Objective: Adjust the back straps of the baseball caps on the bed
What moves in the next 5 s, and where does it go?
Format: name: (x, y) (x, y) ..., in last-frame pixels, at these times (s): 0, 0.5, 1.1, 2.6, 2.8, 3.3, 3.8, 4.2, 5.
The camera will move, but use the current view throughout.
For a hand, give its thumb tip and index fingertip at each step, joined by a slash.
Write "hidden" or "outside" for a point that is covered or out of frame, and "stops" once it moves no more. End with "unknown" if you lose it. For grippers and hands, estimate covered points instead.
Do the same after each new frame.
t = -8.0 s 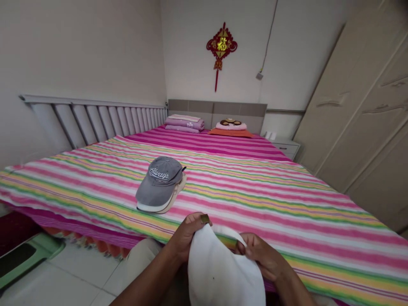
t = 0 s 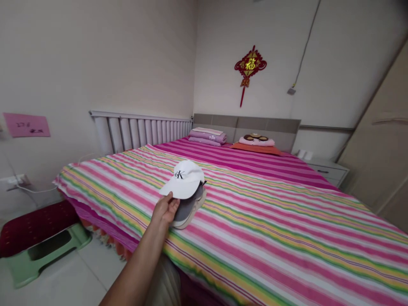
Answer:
white CK baseball cap: (184, 179) (226, 206) (253, 274) outside outside outside outside outside outside
left hand: (173, 193)/(171, 191) (214, 249)/(214, 226) (214, 268)/(222, 262) (241, 268)/(236, 260) (245, 267)/(238, 262) (250, 268)/(248, 268) (250, 272)/(250, 261) (251, 275)/(251, 264) (256, 293)/(256, 272)

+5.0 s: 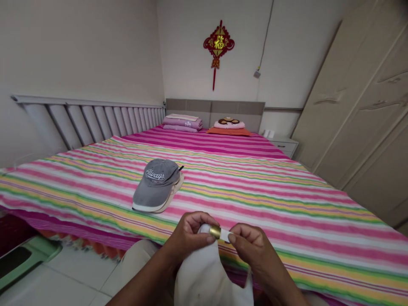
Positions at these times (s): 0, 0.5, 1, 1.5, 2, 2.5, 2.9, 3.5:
white CK baseball cap: (208, 275) (206, 274) (208, 279) (207, 280) (207, 282) (209, 281) (214, 284) (223, 277)
left hand: (215, 241)/(217, 226) (216, 239)/(216, 228) (217, 240)/(217, 231) (213, 240)/(215, 232) (213, 242)/(215, 233) (209, 240)/(213, 230) (214, 230)/(216, 223) (203, 223)/(206, 214)
right hand: (227, 232)/(232, 245) (223, 231)/(228, 245) (224, 233)/(228, 243) (222, 232)/(223, 246) (218, 233)/(223, 245) (216, 232)/(223, 239) (216, 230)/(223, 241) (247, 242)/(242, 243)

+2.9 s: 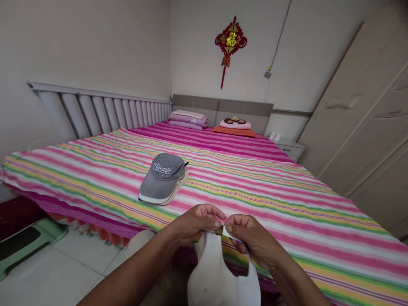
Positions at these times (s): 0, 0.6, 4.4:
white CK baseball cap: (221, 274) (229, 268) (253, 215)
left hand: (222, 224)/(223, 218) (210, 217)/(213, 209) (233, 204)/(247, 208)
right hand: (225, 224)/(230, 235) (254, 238)/(248, 239) (275, 235)/(266, 227)

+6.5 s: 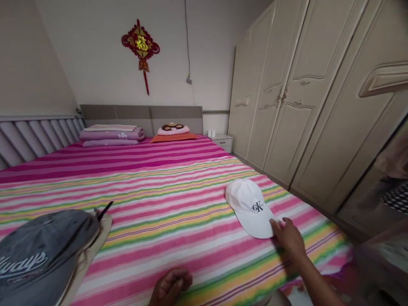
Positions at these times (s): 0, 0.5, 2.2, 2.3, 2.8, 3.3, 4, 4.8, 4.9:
gray Always baseball cap: (40, 257) (40, 257) (43, 266) (95, 285) outside outside hidden hidden hidden
left hand: (182, 277)/(186, 273) (183, 278)/(187, 274) outside/(65, 287) outside/(111, 305) outside/(155, 300) (128, 277)/(140, 279) (129, 288)/(137, 279) (144, 298)/(152, 296) (148, 300)/(155, 295)
right hand: (272, 218)/(279, 219) (254, 235)/(259, 226) (194, 279)/(195, 277) (192, 272)/(182, 283) (202, 249)/(187, 258) (211, 271)/(200, 276) (217, 303)/(208, 289) (205, 270)/(194, 287) (193, 273)/(186, 288)

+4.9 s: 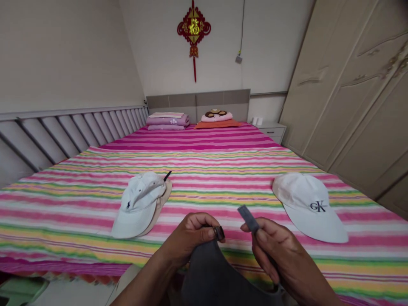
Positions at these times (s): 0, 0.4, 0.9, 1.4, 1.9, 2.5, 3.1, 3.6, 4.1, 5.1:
gray Always baseball cap: (224, 279) (226, 278) (225, 275) (225, 277) (225, 282) (222, 285) (221, 287) (221, 290) (220, 296) (225, 298)
left hand: (217, 231)/(220, 231) (217, 229)/(217, 229) (214, 227)/(215, 225) (214, 226)/(214, 225) (213, 233)/(214, 229) (215, 236)/(214, 226) (222, 246)/(221, 247) (224, 246)/(220, 246) (226, 253)/(231, 251) (228, 258)/(224, 256)
right hand: (253, 226)/(244, 236) (234, 220)/(236, 233) (225, 224)/(224, 236) (224, 231)/(224, 237) (222, 235)/(220, 232) (219, 238)/(218, 227) (221, 230)/(223, 232) (230, 219)/(231, 225) (225, 230)/(226, 234) (227, 258)/(231, 254)

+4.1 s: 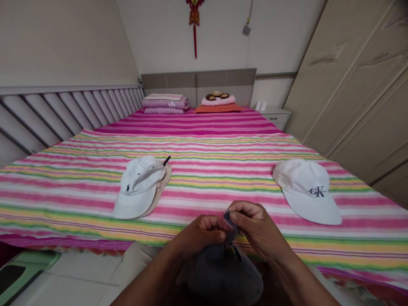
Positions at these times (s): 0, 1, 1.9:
gray Always baseball cap: (221, 272) (225, 273) (218, 264)
right hand: (228, 213)/(228, 216) (228, 238)/(232, 235) (225, 247)/(219, 225)

